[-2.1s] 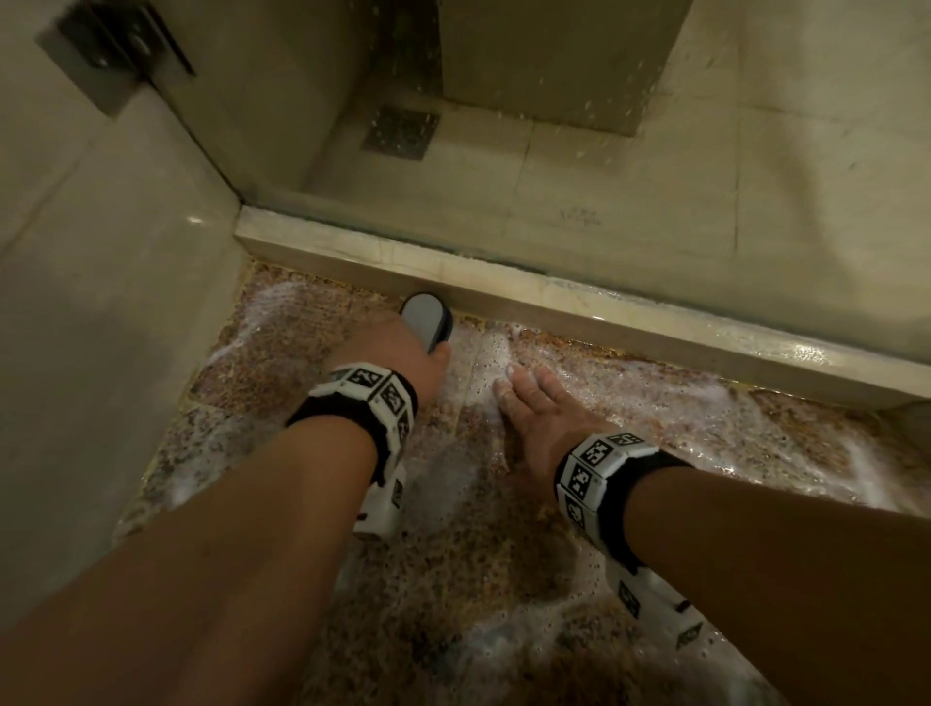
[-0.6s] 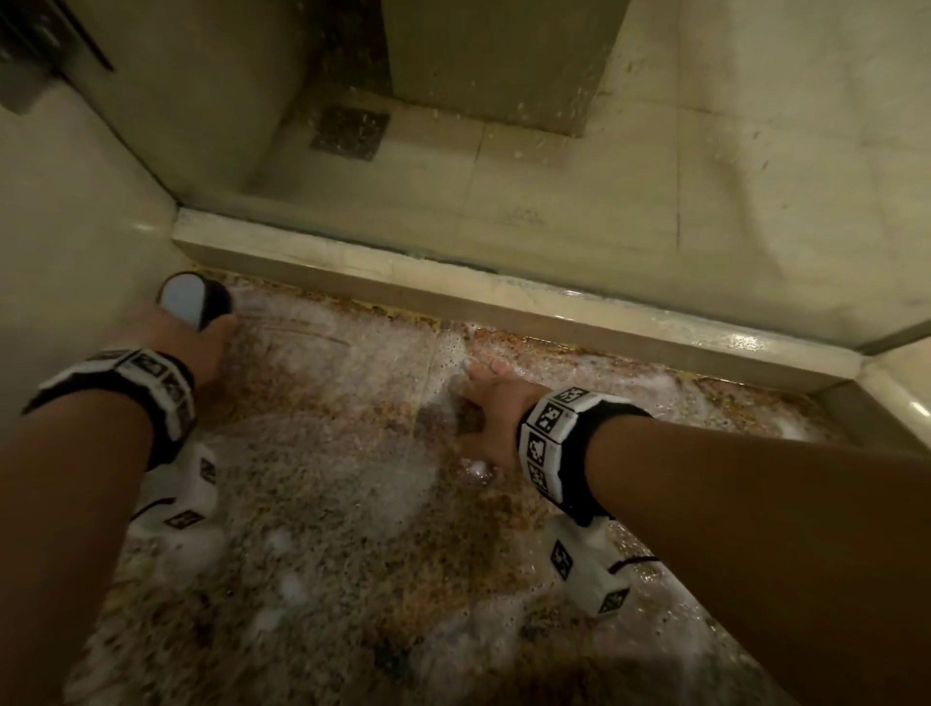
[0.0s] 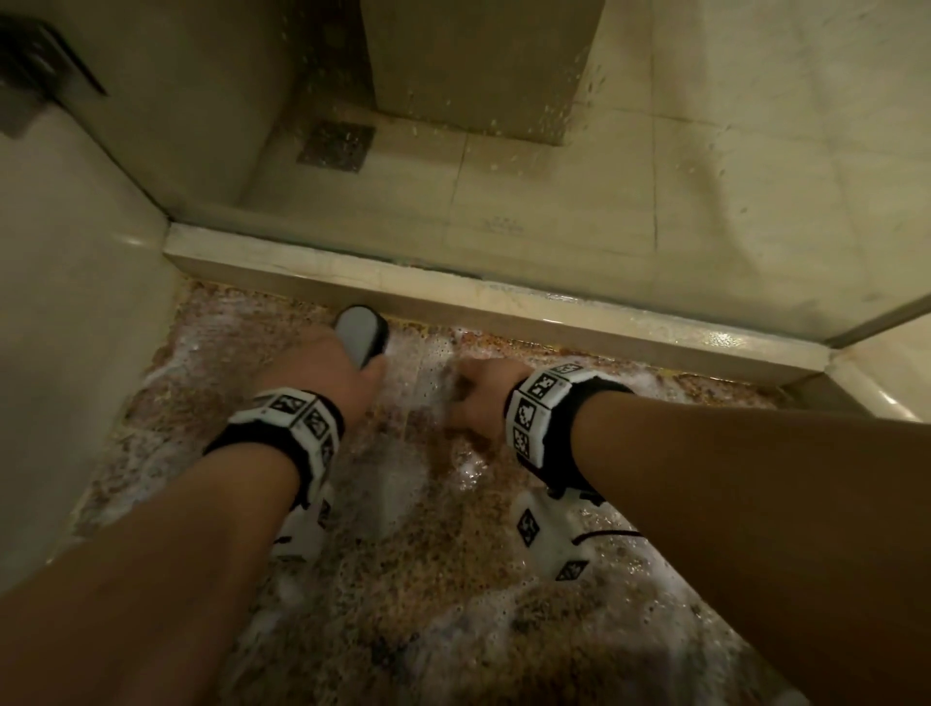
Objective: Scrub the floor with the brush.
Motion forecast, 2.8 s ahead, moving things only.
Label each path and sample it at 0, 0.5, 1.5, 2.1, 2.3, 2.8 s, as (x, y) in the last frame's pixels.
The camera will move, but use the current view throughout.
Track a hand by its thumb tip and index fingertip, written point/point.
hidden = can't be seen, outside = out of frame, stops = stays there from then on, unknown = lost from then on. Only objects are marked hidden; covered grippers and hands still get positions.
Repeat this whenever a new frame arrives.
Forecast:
grey and black scrub brush: (358, 336) (376, 344) (172, 413) (157, 449) (155, 442) (138, 401)
left hand: (386, 359)/(328, 365) (396, 363)/(340, 358) (209, 421)/(151, 450) (190, 467)/(130, 487) (185, 456)/(128, 484) (176, 401)/(105, 432)
right hand: (443, 413)/(448, 385) (454, 418)/(459, 351) (320, 444)/(298, 341) stops

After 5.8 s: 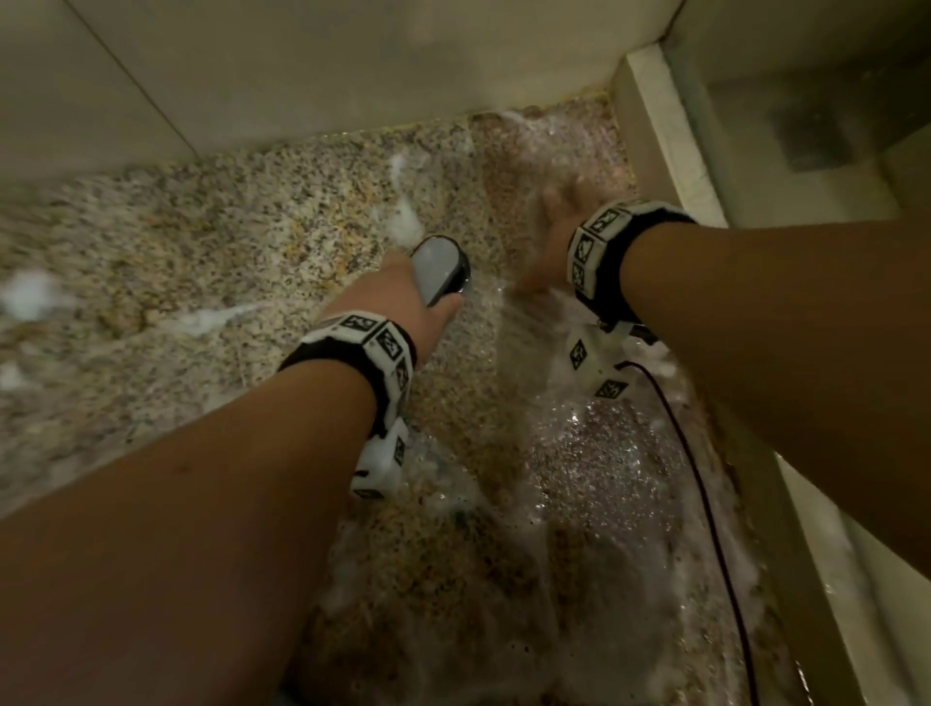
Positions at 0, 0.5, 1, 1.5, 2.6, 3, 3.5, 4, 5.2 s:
grey and black scrub brush: (436, 271) (371, 190) (433, 253) (267, 295) (394, 291) (402, 225) (419, 124) (227, 161) (387, 131)
left hand: (458, 295)/(403, 272) (391, 213)/(331, 188) (454, 275)/(400, 267) (312, 311)/(240, 321) (421, 302)/(360, 307) (422, 235)/(371, 225) (444, 127)/(380, 108) (262, 163)/(184, 169) (406, 137)/(358, 148)
right hand: (522, 305)/(551, 245) (464, 305)/(537, 200) (461, 303)/(536, 198) (457, 306)/(533, 197) (456, 300)/(534, 202) (461, 304)/(537, 200) (463, 295)/(540, 191) stops

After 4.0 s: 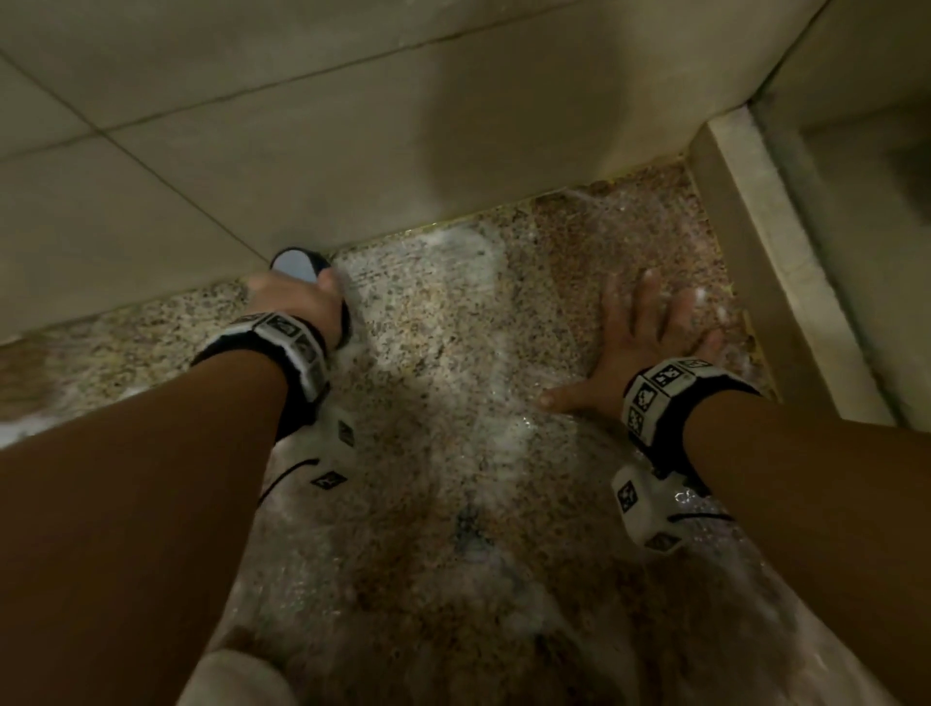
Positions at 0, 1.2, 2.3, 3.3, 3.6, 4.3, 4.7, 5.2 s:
grey and black scrub brush: (300, 274) (448, 228) (515, 424) (246, 468) (343, 449) (366, 500) (253, 558) (434, 523)
left hand: (331, 274)/(262, 284) (468, 235)/(420, 244) (536, 454)/(481, 412) (271, 470)/(218, 490) (358, 471)/(301, 450) (391, 525)/(342, 524) (285, 572)/(227, 580) (454, 548)/(396, 523)
right hand: (532, 404)/(610, 281) (533, 401)/(611, 277) (551, 375)/(605, 288) (396, 438)/(454, 313) (391, 438)/(451, 312) (386, 445)/(447, 314) (389, 444)/(450, 313) (466, 397)/(492, 326)

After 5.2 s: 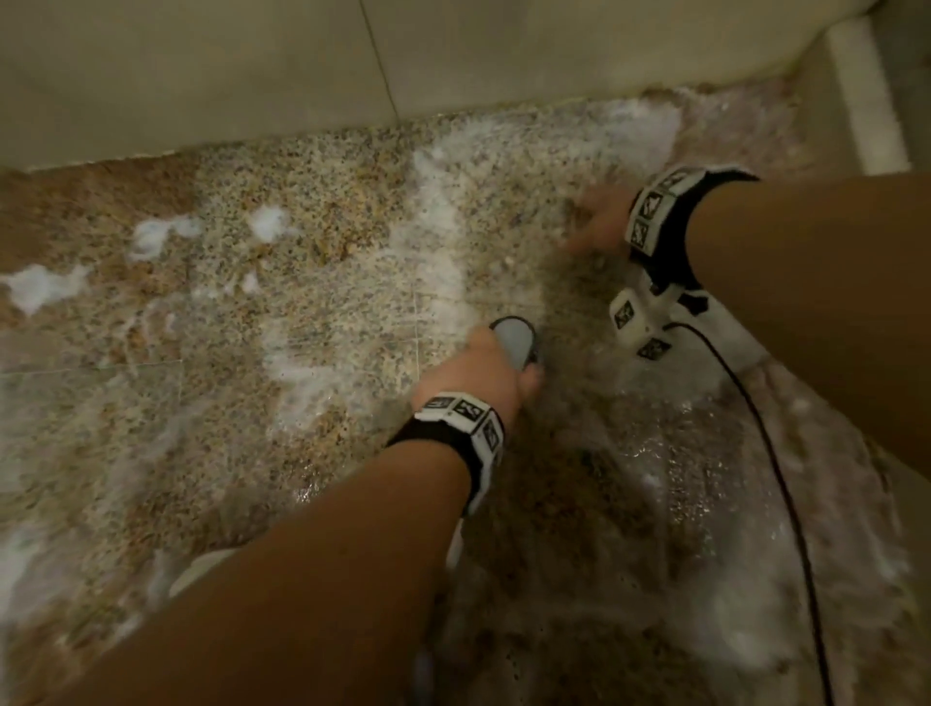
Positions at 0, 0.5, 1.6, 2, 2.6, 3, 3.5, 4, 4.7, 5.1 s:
grey and black scrub brush: (511, 345) (325, 309) (377, 250) (379, 248) (381, 245) (373, 241) (374, 227) (345, 195) (305, 181) (361, 177)
left hand: (527, 363)/(475, 345) (351, 319)/(294, 315) (391, 270)/(383, 255) unknown
right hand: (556, 244)/(585, 196) (563, 276)/(581, 208) (520, 309)/(557, 210) (487, 294)/(536, 191) (448, 261)/(485, 175) (435, 256)/(467, 164) (471, 263)/(466, 167) (490, 264)/(477, 178) (459, 254)/(473, 172) (458, 253)/(473, 170)

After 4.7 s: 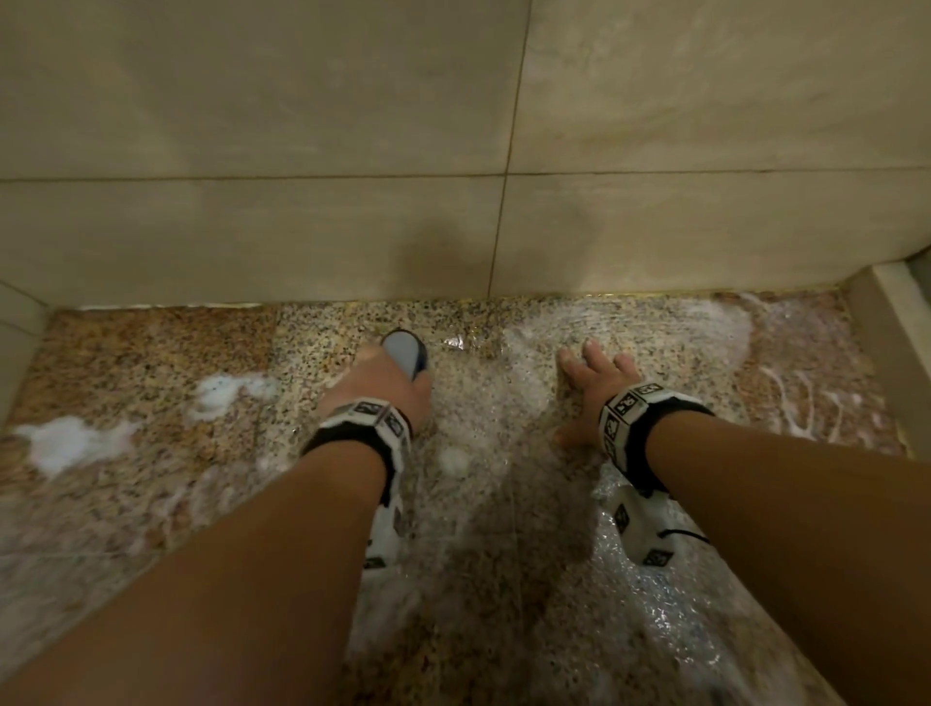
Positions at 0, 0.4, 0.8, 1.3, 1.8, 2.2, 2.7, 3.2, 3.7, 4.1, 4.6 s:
grey and black scrub brush: (402, 354) (456, 351) (517, 360) (367, 334) (435, 391) (432, 389) (517, 358) (494, 305) (338, 315) (472, 306) (571, 306)
left hand: (424, 373)/(366, 349) (468, 369)/(425, 345) (525, 382)/(487, 348) (386, 356)/(329, 323) (445, 415)/(404, 385) (450, 412)/(400, 383) (525, 381)/(488, 365) (506, 327)/(462, 312) (368, 330)/(302, 326) (489, 326)/(438, 313) (574, 328)/(538, 301)
right hand: (554, 437)/(562, 351) (554, 437)/(565, 352) (555, 438)/(564, 354) (554, 440)/(563, 354) (551, 440)/(565, 353) (550, 438)/(566, 350) (555, 437)/(565, 352) (556, 438)/(564, 353) (556, 436)/(562, 351) (563, 434)/(565, 350) (631, 427)/(634, 346)

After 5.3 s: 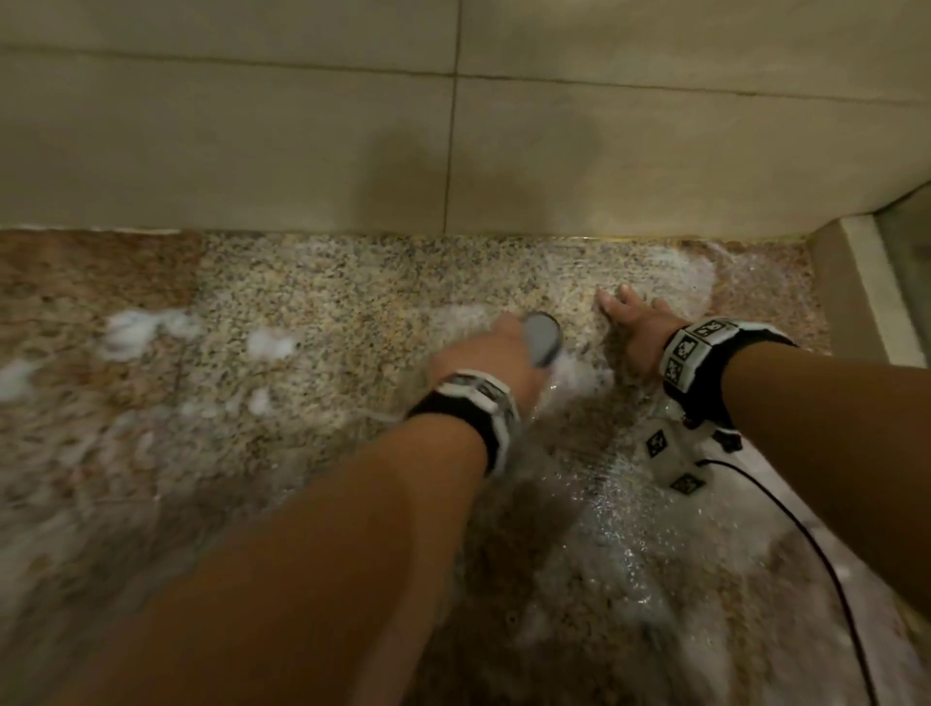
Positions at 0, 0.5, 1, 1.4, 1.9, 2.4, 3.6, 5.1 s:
grey and black scrub brush: (538, 339) (380, 276) (617, 329) (394, 275) (400, 318) (289, 346) (294, 380) (83, 570)
left hand: (535, 361)/(499, 328) (413, 297)/(343, 266) (606, 350)/(575, 322) (417, 296)/(353, 262) (425, 343)/(367, 310) (313, 366)/(249, 350) (321, 401)/(261, 383) (140, 560)/(57, 609)
right hand: (650, 354)/(598, 298) (634, 354)/(596, 295) (630, 343)/(612, 301) (657, 344)/(606, 305) (532, 346)/(517, 288) (530, 340)/(512, 292) (505, 338)/(479, 299) (318, 359)/(367, 286)

